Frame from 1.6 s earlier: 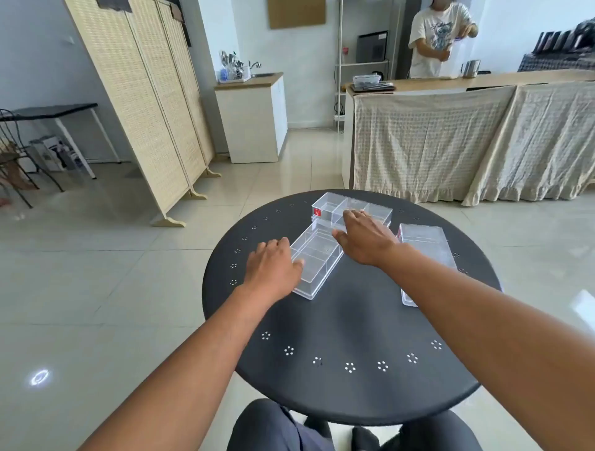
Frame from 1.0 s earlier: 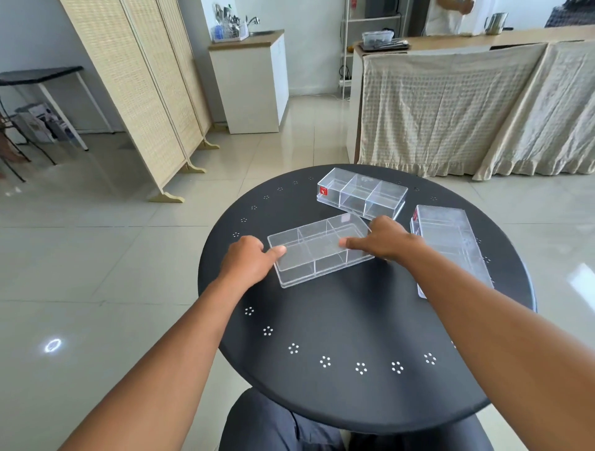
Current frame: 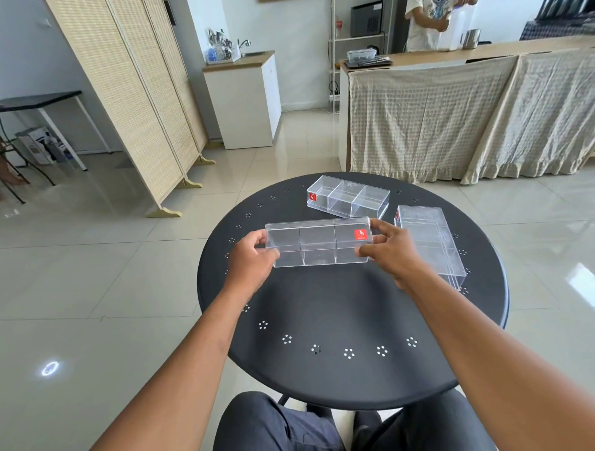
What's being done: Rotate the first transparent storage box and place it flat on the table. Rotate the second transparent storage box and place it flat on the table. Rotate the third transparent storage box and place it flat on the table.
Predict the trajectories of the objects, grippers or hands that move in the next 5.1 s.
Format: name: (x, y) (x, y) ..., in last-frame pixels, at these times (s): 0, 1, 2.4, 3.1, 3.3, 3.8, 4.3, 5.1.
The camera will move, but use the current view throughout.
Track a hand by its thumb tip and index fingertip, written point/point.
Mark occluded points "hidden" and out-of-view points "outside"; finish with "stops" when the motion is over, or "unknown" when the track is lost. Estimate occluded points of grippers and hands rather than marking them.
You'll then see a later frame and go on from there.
clear plastic compartment box: (318, 243) (311, 260) stops
clear plastic compartment box: (430, 244) (430, 244) (442, 255) (432, 231) (435, 235) (427, 254) (428, 259) (428, 259)
left hand: (276, 254)/(279, 238) (270, 260)/(268, 242) (393, 245)/(396, 246) (393, 234)/(382, 217) (396, 228)/(388, 231) (384, 265)/(385, 252) (333, 197)/(334, 196) (313, 193)/(310, 199)
right hand: (357, 256)/(356, 228) (374, 246)/(377, 232) (481, 244)/(491, 246) (490, 220)/(485, 216) (498, 222)/(489, 223) (485, 258)/(479, 252) (441, 198)/(438, 198) (376, 198)/(383, 199)

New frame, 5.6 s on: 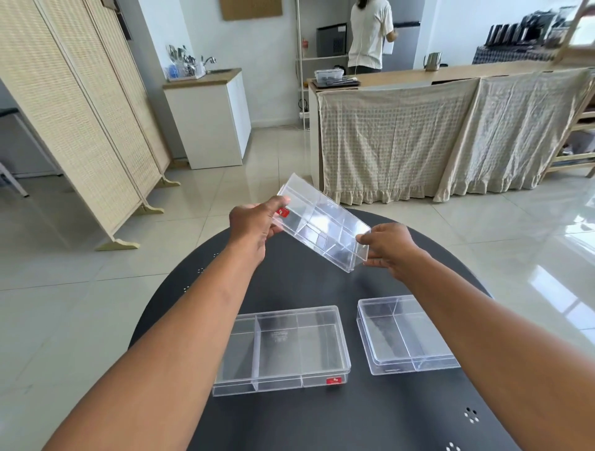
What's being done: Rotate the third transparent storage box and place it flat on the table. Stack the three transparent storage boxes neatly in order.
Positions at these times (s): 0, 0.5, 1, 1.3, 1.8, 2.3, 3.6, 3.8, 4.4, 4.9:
clear plastic compartment box: (277, 350) (277, 350) (277, 350) (277, 350) (277, 350) (277, 350) (277, 350) (277, 350) (275, 357) (233, 323)
clear plastic compartment box: (322, 222) (338, 192) (335, 225) (328, 228) (328, 256) (328, 264) (228, 252) stops
left hand: (287, 199)/(278, 208) (340, 215)/(320, 177) (290, 220)/(288, 220) (283, 229)/(281, 234) (287, 249)/(283, 256) (277, 264)/(275, 271) (173, 257)/(171, 264) (168, 283)/(169, 286) (201, 356)/(207, 360) (163, 327)/(173, 334)
right hand: (358, 241)/(363, 244) (350, 160)/(353, 198) (362, 210)/(364, 216) (363, 214)/(366, 224) (363, 243)/(371, 258) (362, 250)/(372, 262) (283, 238)/(290, 243) (299, 246)/(303, 256) (345, 335)/(357, 354) (300, 311)/(287, 314)

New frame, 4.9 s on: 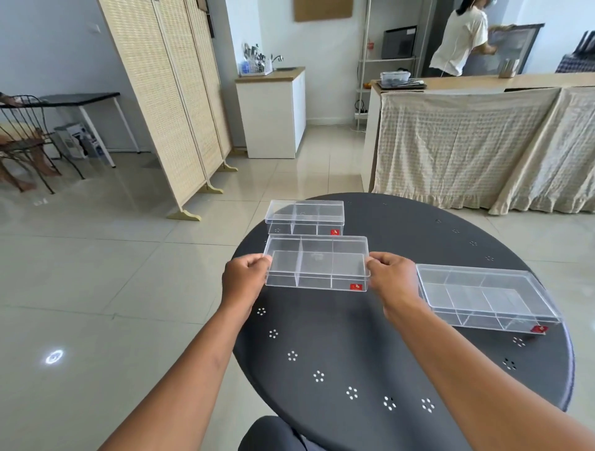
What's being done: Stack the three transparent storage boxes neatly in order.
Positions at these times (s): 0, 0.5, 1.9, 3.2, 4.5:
clear plastic compartment box: (316, 262) (303, 246) stops
clear plastic compartment box: (484, 298) (484, 298) (484, 298) (370, 268) (299, 274)
left hand: (267, 254)/(273, 260) (262, 238)/(265, 241) (276, 239)/(281, 242) (311, 265)/(312, 263) (250, 268)/(251, 269)
right hand: (369, 263)/(358, 264) (348, 248)/(341, 246) (385, 219)/(382, 227) (423, 268)/(419, 275) (346, 271)/(341, 276)

